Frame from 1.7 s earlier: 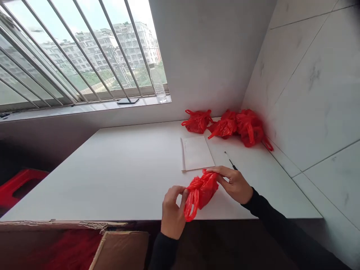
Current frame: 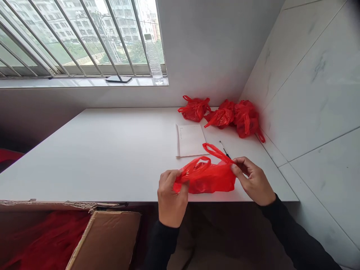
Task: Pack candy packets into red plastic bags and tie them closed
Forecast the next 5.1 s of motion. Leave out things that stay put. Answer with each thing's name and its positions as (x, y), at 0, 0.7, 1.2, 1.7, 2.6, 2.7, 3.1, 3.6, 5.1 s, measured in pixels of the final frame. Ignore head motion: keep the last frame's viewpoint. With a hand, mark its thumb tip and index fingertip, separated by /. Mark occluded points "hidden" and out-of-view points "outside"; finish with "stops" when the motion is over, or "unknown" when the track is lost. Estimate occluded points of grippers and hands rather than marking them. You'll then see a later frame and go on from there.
red plastic bag of candy: (207, 177) (198, 179) (198, 188) (190, 195) (195, 191) (195, 190) (197, 188) (200, 185) (192, 243)
left hand: (185, 178)/(187, 175) (177, 186)/(176, 183) (180, 184)/(181, 197) (170, 191)/(170, 200) (169, 184)/(164, 212) (171, 183)/(166, 210) (175, 182)/(171, 208) (190, 197)/(176, 172) (168, 216)/(184, 219)
right hand: (231, 166)/(230, 166) (212, 188)/(207, 190) (209, 184)/(202, 178) (199, 200)/(190, 195) unknown

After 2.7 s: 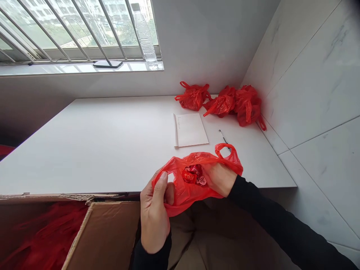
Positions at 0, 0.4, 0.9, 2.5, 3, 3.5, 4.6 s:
red plastic bag of candy: (192, 181) (195, 178) (198, 177) (191, 227) (207, 220) (187, 223) (189, 223)
left hand: (167, 174)/(162, 201) (172, 173)/(168, 199) (188, 188)/(172, 163) (164, 208)/(181, 210) unknown
right hand: (206, 171)/(197, 168) (215, 169)/(206, 171) unknown

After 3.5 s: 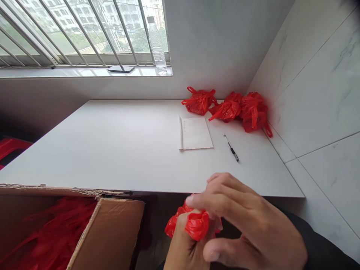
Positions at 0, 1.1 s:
left hand: (209, 224)/(217, 226) (182, 213)/(189, 204)
right hand: (201, 250)/(188, 205) (191, 199)/(181, 195)

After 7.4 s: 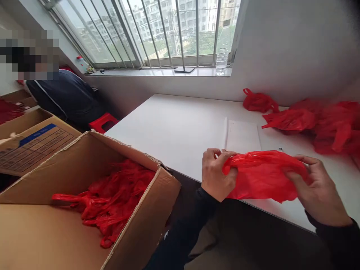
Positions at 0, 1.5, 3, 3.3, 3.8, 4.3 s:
red plastic bag of candy: (263, 176) (242, 170) (237, 173) (248, 165) (258, 181) (266, 175)
left hand: (232, 167)/(239, 156) (235, 159)/(229, 161) (233, 159)/(226, 159) (242, 145)/(242, 154) (243, 158)/(246, 169) (249, 156)/(249, 165)
right hand: (286, 168)/(291, 160) (258, 167)/(250, 161) (246, 168)/(238, 166) (274, 160)/(265, 162) (291, 194)/(286, 200) unknown

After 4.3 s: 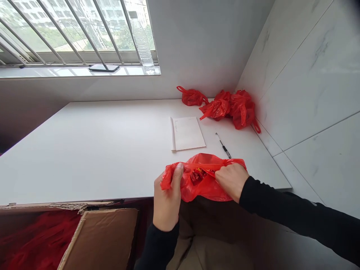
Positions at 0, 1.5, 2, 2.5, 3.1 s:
red plastic bag of candy: (201, 178) (221, 258) (209, 235) (201, 235) (189, 231)
left hand: (183, 166)/(187, 173) (231, 235)/(204, 210) (198, 224)/(204, 216) (187, 218)/(197, 221) (176, 226)/(190, 217)

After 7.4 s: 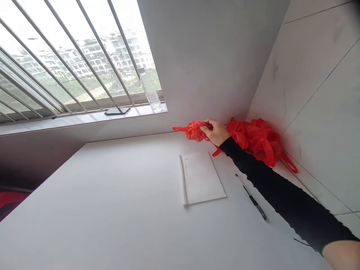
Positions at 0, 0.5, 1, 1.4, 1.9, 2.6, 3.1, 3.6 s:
red plastic bag of candy: (197, 131) outside outside outside outside outside outside outside
right hand: (200, 127)/(200, 127) (240, 257)/(228, 250) (244, 261)/(237, 245) (280, 268)/(280, 245) outside (240, 254)/(239, 248) (240, 247)/(243, 247) outside

